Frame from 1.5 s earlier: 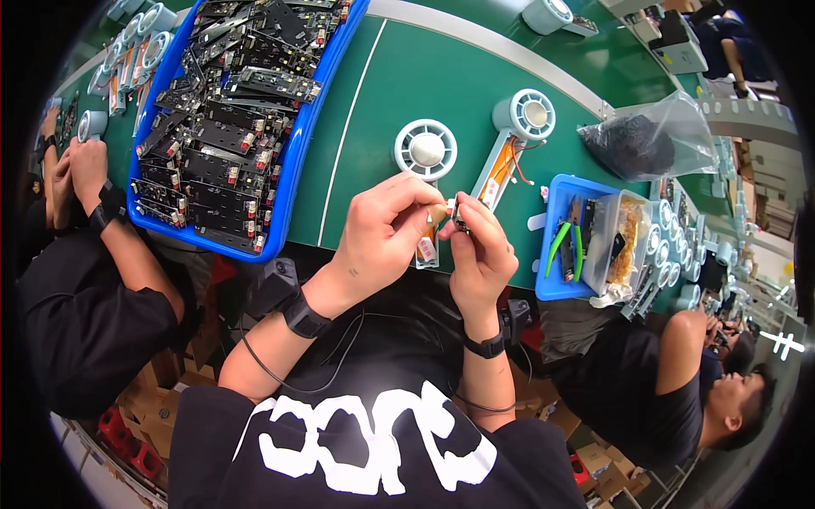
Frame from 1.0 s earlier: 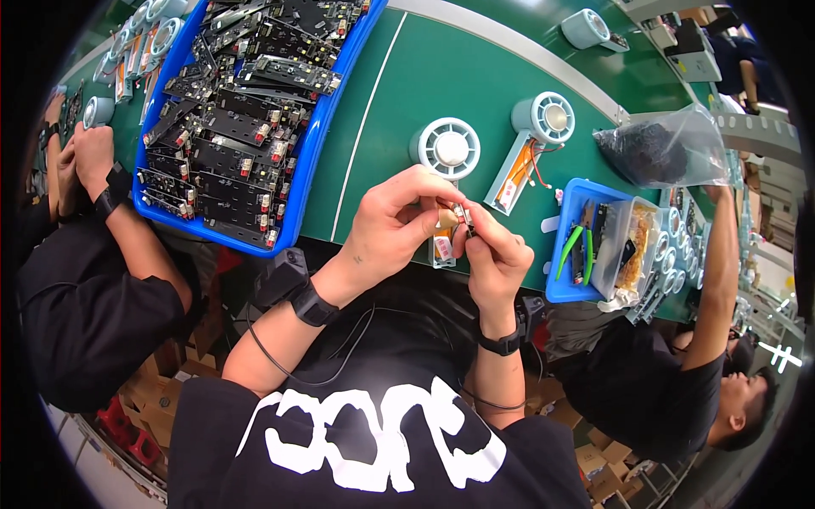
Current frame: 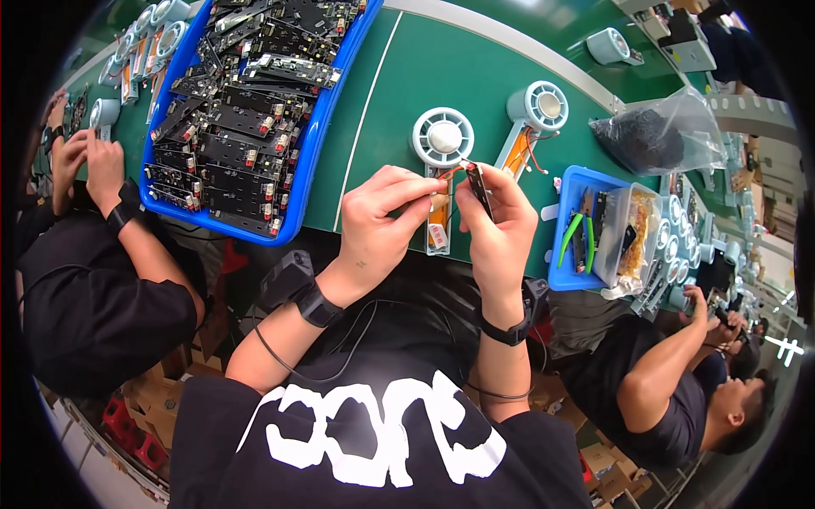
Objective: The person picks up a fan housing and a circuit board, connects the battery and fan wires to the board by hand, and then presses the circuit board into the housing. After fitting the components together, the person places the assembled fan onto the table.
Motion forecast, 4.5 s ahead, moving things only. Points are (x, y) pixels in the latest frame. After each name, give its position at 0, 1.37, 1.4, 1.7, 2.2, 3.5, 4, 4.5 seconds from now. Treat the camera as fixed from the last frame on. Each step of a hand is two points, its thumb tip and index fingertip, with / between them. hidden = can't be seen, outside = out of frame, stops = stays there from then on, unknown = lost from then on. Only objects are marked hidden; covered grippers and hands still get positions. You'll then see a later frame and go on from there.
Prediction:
left hand: (428, 196)/(440, 178) (436, 194)/(447, 186) (437, 194)/(448, 186) (442, 200)/(450, 194) (448, 200)/(453, 192) (447, 199)/(449, 193) (446, 201)/(458, 187) (445, 201)/(459, 184)
right hand: (459, 191)/(467, 162) (479, 201)/(483, 172) (480, 204)/(484, 174) (480, 212)/(490, 177) (476, 215)/(478, 182) (472, 216)/(472, 185) stops

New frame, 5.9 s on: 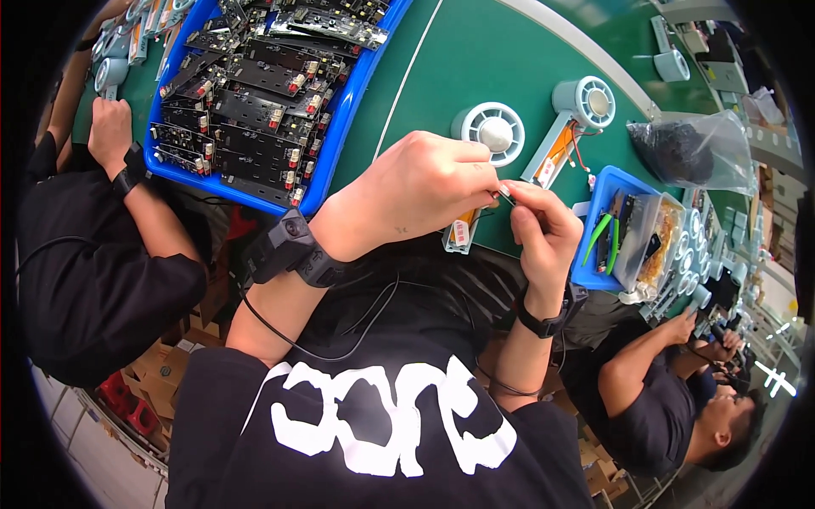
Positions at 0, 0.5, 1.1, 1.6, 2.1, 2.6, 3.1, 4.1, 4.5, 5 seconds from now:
light blue fan housing with battery: (486, 143) (486, 143) (487, 162) (491, 163) (491, 163) (487, 165) (480, 163) (603, 70) outside outside
black circuit board: (509, 199) (513, 192) (524, 205) (528, 220) (518, 242) (482, 222) (473, 217) outside outside outside
left hand: (487, 198)/(490, 183) (478, 195)/(477, 163) (471, 176)/(479, 153) (466, 172)/(477, 161) (456, 188)/(470, 168) (431, 203)/(459, 174) (433, 210)/(468, 182) (443, 171)/(468, 155) (459, 182)/(473, 177) (461, 185)/(476, 178)
right hand: (512, 204)/(506, 183) (504, 204)/(504, 179) (512, 198)/(508, 173) (507, 204)/(511, 181) (489, 210)/(499, 178) (473, 203)/(488, 171) (479, 201)/(495, 173) (571, 118)/(520, 121) outside outside/(609, 0)

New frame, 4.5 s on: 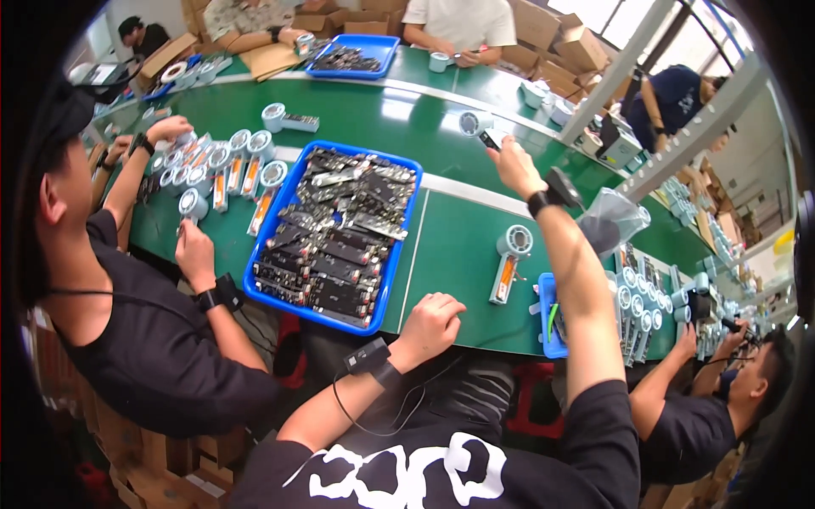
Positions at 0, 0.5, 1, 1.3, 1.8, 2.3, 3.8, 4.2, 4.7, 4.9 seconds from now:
light blue fan housing with battery: (480, 130) (491, 146) (528, 164) stops
black circuit board: (490, 141) (501, 154) (535, 177) (535, 177) (535, 177) (535, 177) (535, 177) hidden hidden hidden
light blue fan housing with battery: (511, 258) (511, 258) (493, 289) (492, 283) stops
black circuit board: hidden hidden hidden (332, 264) (415, 329) (443, 347) (460, 302) stops
left hand: (451, 316)/(458, 310) (452, 317)/(460, 310) (380, 297)/(392, 280) (326, 278)/(335, 263) (398, 325)/(404, 320) (452, 335)/(456, 329) (462, 297)/(463, 283) stops
right hand: (483, 148)/(499, 144) (498, 162)/(518, 156) (486, 275)/(486, 249) (497, 281)/(507, 257) (455, 349)/(460, 332) (480, 336)/(483, 326) (471, 296)/(474, 288) stops

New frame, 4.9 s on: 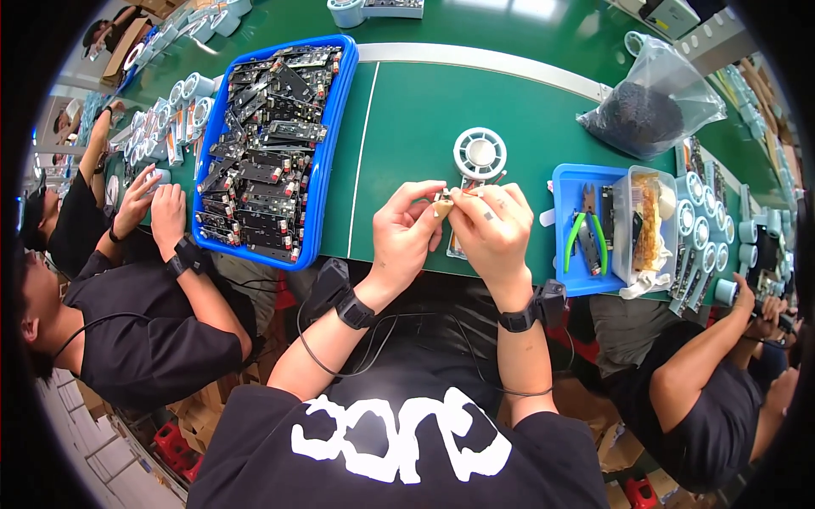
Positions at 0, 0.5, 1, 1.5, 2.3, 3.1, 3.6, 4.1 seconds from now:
black circuit board: (439, 206) (437, 204) (439, 208) (445, 210) (454, 206) (476, 196) (532, 215) (512, 205)
left hand: (441, 205)/(442, 185) (438, 200)/(447, 187) (438, 201)/(450, 192) (442, 203)/(454, 199) (452, 208)/(462, 204) (430, 196)/(442, 177) (503, 226)/(507, 216) (469, 208)/(471, 201)
right hand: (454, 202)/(454, 194) (457, 202)/(455, 194) (459, 204)/(460, 195) (464, 210)/(463, 198) (473, 211)/(470, 195) (489, 212)/(493, 176) (534, 218)/(532, 189) (508, 216)/(509, 191)

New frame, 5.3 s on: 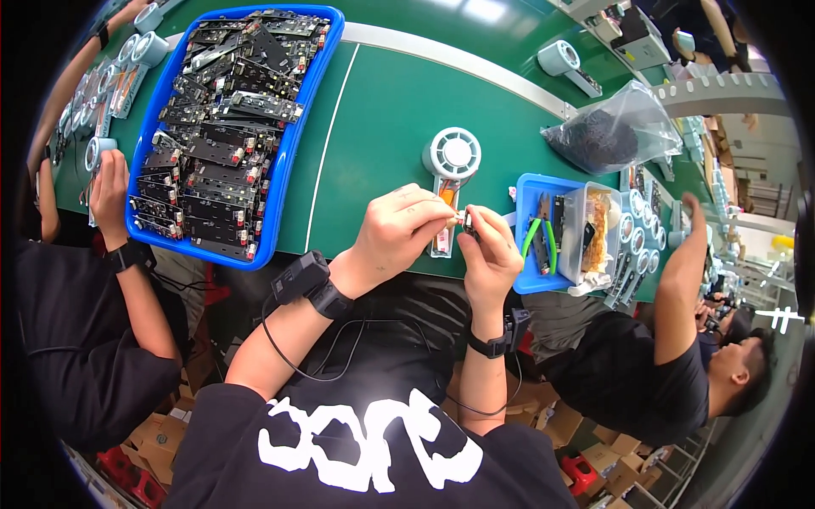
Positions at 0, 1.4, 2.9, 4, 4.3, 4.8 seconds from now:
black circuit board: (469, 224) (496, 223) (483, 193) (466, 203) (485, 221) (475, 224)
left hand: (446, 218)/(450, 212) (468, 224)/(470, 216) (438, 212)/(440, 195) (441, 211)/(447, 204) (455, 218)/(460, 214) (448, 221)/(456, 215)
right hand: (459, 236)/(468, 209) (483, 237)/(490, 214) (473, 187)/(484, 156) (465, 210)/(473, 182) (473, 234)/(486, 206) (464, 242)/(477, 211)

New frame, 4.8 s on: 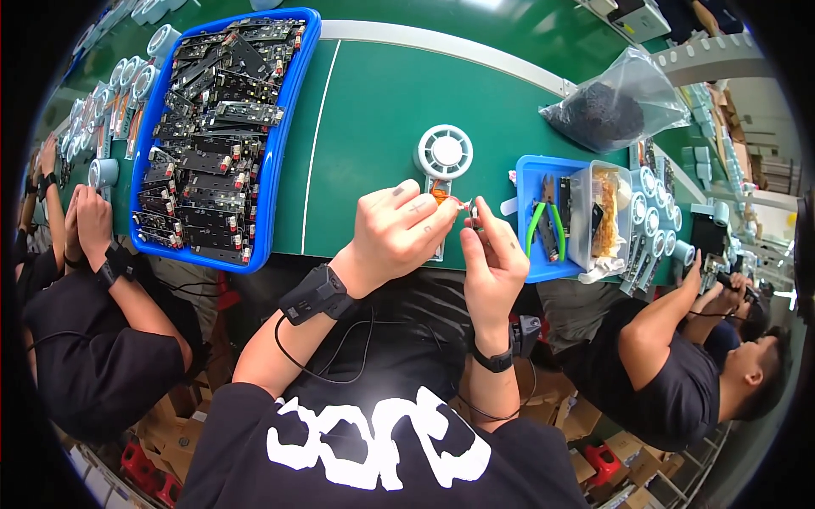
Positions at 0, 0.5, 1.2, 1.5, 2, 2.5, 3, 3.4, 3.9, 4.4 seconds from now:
black circuit board: (475, 214) (479, 214) (480, 216) (479, 214) (480, 231) (479, 228) (483, 214) (474, 207) (462, 213) (464, 214)
left hand: (445, 212)/(452, 205) (448, 213)/(456, 202) (450, 213)/(454, 209) (451, 215)/(453, 210) (448, 216)/(449, 210) (447, 219)/(459, 205) (446, 209)/(449, 186) (428, 205)/(436, 192) (439, 194)/(436, 192) (434, 194)/(426, 180)
right hand: (464, 232)/(475, 200) (472, 226)/(480, 197) (476, 227)/(481, 199) (472, 227)/(479, 200) (472, 229)/(473, 201) (473, 231)/(471, 204) (475, 226)/(475, 197) (475, 213)/(471, 189) (458, 224)/(459, 196) (458, 223)/(460, 198)

